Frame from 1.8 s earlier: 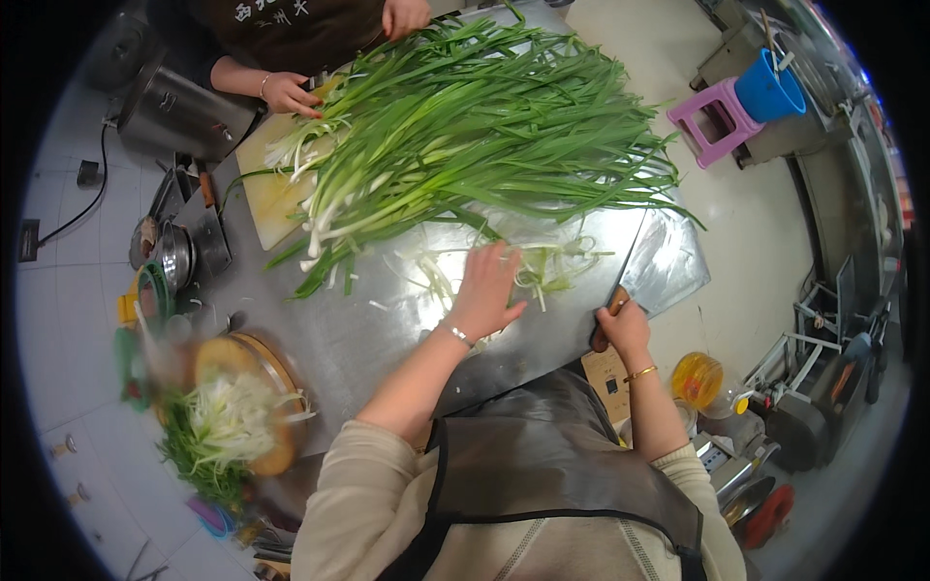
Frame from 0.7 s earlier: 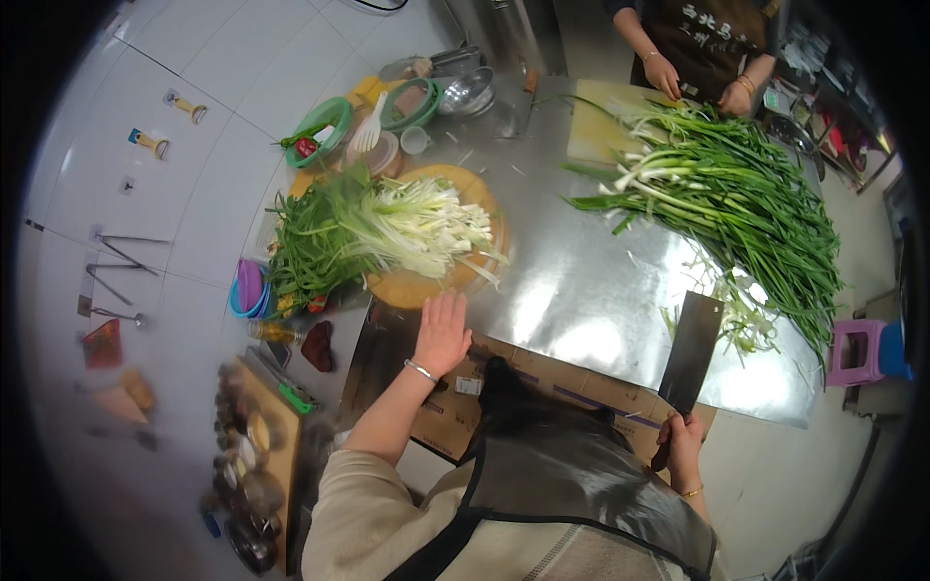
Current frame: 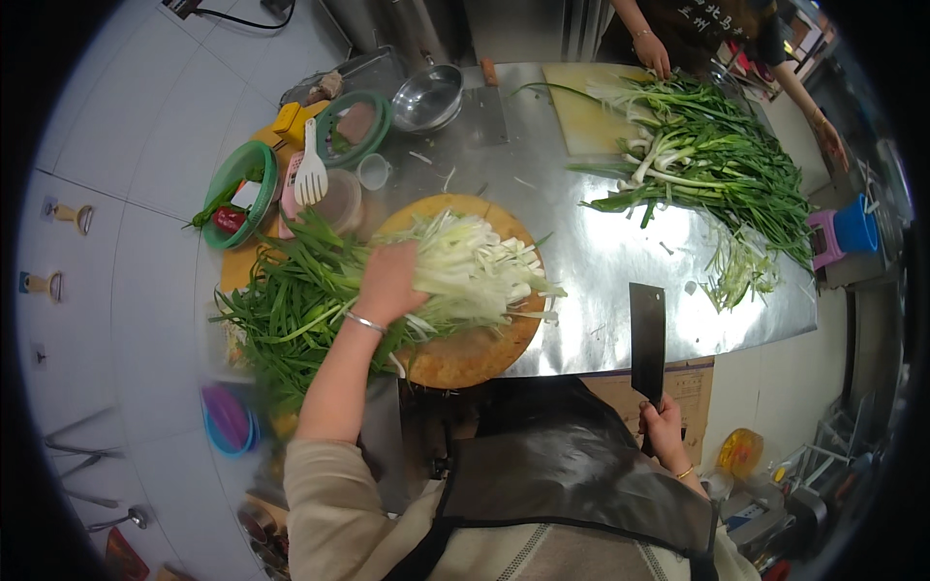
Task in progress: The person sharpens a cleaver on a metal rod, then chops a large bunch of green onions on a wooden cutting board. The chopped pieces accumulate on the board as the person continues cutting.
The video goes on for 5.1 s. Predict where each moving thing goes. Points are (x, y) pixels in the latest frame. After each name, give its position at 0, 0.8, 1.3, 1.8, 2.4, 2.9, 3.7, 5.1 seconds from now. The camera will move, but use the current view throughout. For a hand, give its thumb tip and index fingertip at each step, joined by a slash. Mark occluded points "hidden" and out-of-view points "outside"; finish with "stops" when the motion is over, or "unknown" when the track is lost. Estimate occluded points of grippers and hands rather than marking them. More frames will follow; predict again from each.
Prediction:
cleaver with wooden handle: (648, 349) (622, 313) (580, 298) (552, 288) (580, 284) (618, 326) (640, 310) (576, 295)
bunch of split green onions: (381, 290) (392, 289) (406, 282) (391, 286) (395, 273) (387, 266) (392, 278) (392, 278)
left hand: (425, 292)/(416, 246) (443, 223)/(415, 210) (453, 242)/(438, 208) (489, 334)/(493, 304) (481, 336)/(488, 282) (491, 283)/(498, 249) (566, 296)/(565, 290) (376, 263)/(375, 258)
right hand: (644, 404)/(644, 407) (623, 367)/(623, 371) (579, 360)/(579, 363) (537, 348)/(542, 346) (566, 347)/(568, 346) (598, 379)/(598, 382) (632, 363)/(631, 363) (575, 358)/(578, 363)

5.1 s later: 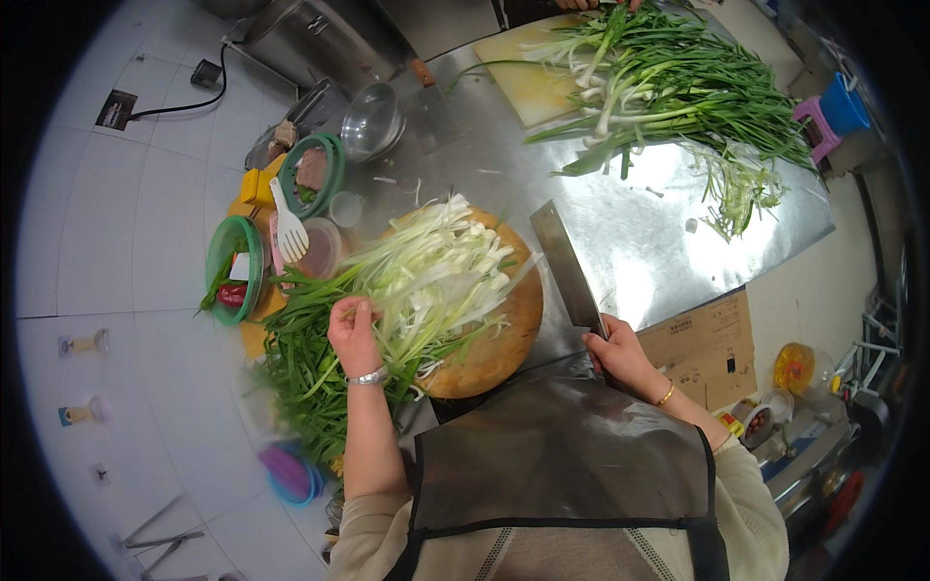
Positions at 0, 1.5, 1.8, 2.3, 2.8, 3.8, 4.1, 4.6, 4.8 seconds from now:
cleaver with wooden handle: (568, 273) (589, 256) (548, 265) (536, 270) (539, 268) (510, 272) (512, 272) (609, 283) (637, 308)
bunch of split green onions: (389, 308) (389, 308) (390, 300) (380, 301) (395, 304) (397, 325) (398, 325) (412, 318) (411, 311)
left hand: (365, 302)/(364, 298) (392, 330)/(388, 325) (407, 340)/(392, 310) (380, 146)/(384, 143) (482, 264)/(472, 222) (478, 289)/(496, 267) (482, 287)/(499, 266) (511, 254)/(518, 239) (536, 260)/(535, 251)
right hand: (584, 337)/(589, 341) (608, 316)/(613, 320) (568, 326)/(572, 328) (556, 329)/(559, 325) (550, 332)/(556, 327) (548, 329)/(551, 319) (548, 330)/(551, 324) (610, 351)/(612, 340) (627, 369)/(628, 360)

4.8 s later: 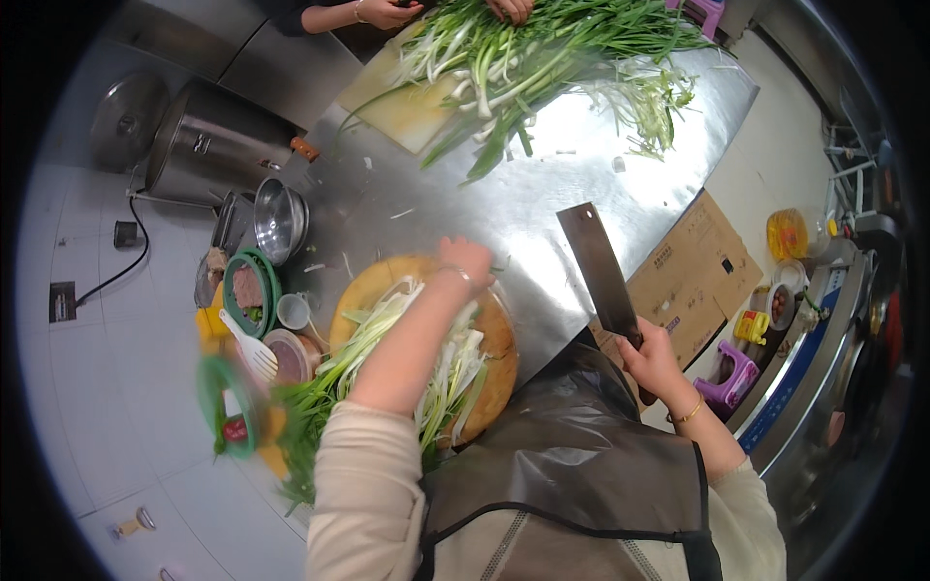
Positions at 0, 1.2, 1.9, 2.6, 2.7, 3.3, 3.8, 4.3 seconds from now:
cleaver with wooden handle: (600, 276) (483, 286) (460, 291) (497, 256) (512, 249) (480, 288) (458, 300) (452, 291)
bunch of split green onions: (395, 378) (387, 385) (384, 398) (388, 390) (391, 386) (386, 386) stops
left hand: (484, 276)/(480, 267) (432, 304)/(421, 296) (442, 315)/(441, 301) (455, 292)/(448, 278) (465, 290)/(456, 278) (412, 314)/(404, 294) (438, 316)/(441, 299) (444, 313)/(446, 296)
right hand: (618, 339)/(616, 330) (528, 333)/(529, 323) (517, 324)/(514, 316) (546, 318)/(548, 305) (554, 312)/(556, 300) (529, 335)/(532, 329) (511, 331)/(510, 322) (520, 327)/(518, 321)

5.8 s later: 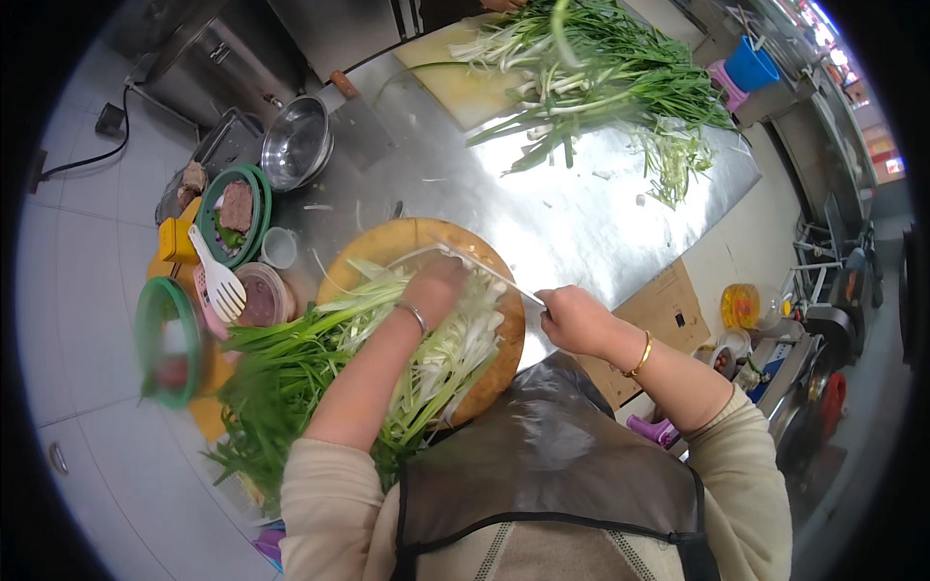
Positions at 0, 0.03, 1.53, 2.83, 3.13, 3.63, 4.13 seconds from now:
cleaver with wooden handle: (494, 275) (492, 275) (466, 260) (482, 265) (466, 261) (484, 269) (471, 271)
left hand: (457, 288)/(466, 271) (457, 289)/(465, 271) (455, 287)/(459, 276) (454, 287)/(455, 278) stops
right hand: (544, 314)/(543, 311) (541, 315)/(541, 312) (522, 304)/(522, 298) (531, 308)/(532, 303) (519, 305)/(514, 297) (532, 312)/(534, 309) (518, 312)/(517, 307)

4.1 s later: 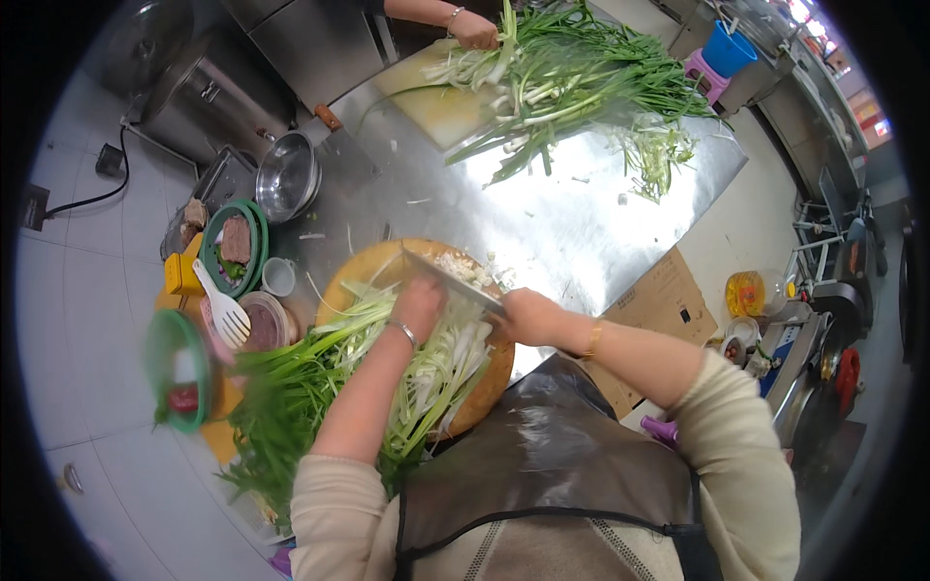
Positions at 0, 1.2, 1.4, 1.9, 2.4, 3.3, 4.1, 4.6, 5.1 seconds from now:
cleaver with wooden handle: (458, 285) (464, 290) (434, 282) (454, 290) (457, 294) (429, 290) (434, 288) (448, 304) (459, 304)
left hand: (442, 301)/(441, 297) (435, 312)/(440, 300) (435, 312)/(437, 301) (436, 312)/(436, 303) (434, 312)/(432, 304) (423, 318)/(430, 305) (420, 321)/(432, 310) (424, 328)/(429, 317) (423, 328)/(429, 315)
right hand: (506, 320)/(505, 316) (502, 334)/(512, 324) (492, 322)/(496, 314) (505, 331)/(511, 325) (499, 330)/(506, 325) (485, 326)/(489, 319) (489, 326)/(492, 319) (504, 343)/(509, 336) (506, 341)/(511, 334)

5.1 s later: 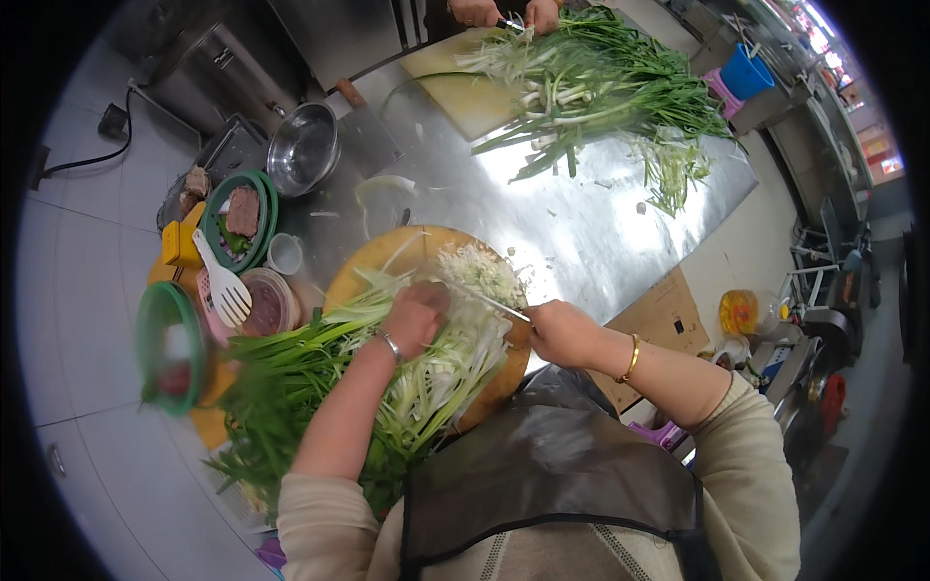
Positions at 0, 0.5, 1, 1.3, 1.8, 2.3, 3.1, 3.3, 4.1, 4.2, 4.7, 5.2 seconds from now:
cleaver with wooden handle: (480, 298) (470, 295) (448, 286) (471, 296) (447, 285) (436, 280) (511, 228) (556, 231) (506, 277) (499, 279) (493, 278) (482, 292)
bunch of split green onions: (363, 378) (362, 373) (363, 371) (362, 372) (363, 370) (361, 372) (366, 371) (371, 372) (401, 410) (384, 398) (357, 378) (383, 396)
chopped green onion pieces: (481, 272) (481, 272) (481, 272) (481, 272) (481, 272) (481, 272) (534, 248) (526, 242) stops
left hand: (437, 320)/(444, 306) (436, 318)/(443, 303) (434, 316)/(439, 306) (436, 317)/(438, 307) (433, 319)/(438, 304) (431, 317)/(436, 303) (429, 318)/(435, 301) (430, 320)/(434, 297) (375, 328)/(374, 319) (440, 281)/(437, 275) (404, 299)/(400, 296) (338, 327)/(331, 303)
right hand: (524, 339)/(529, 332) (515, 334)/(520, 329) (509, 327)/(511, 324) (516, 332)/(521, 329) (502, 327)/(507, 323) (492, 321)/(496, 320) (553, 280)/(557, 279) (586, 292)/(587, 290) (549, 321)/(550, 318) (537, 326)/(538, 322) (528, 327)/(528, 323) (504, 352)/(497, 346)

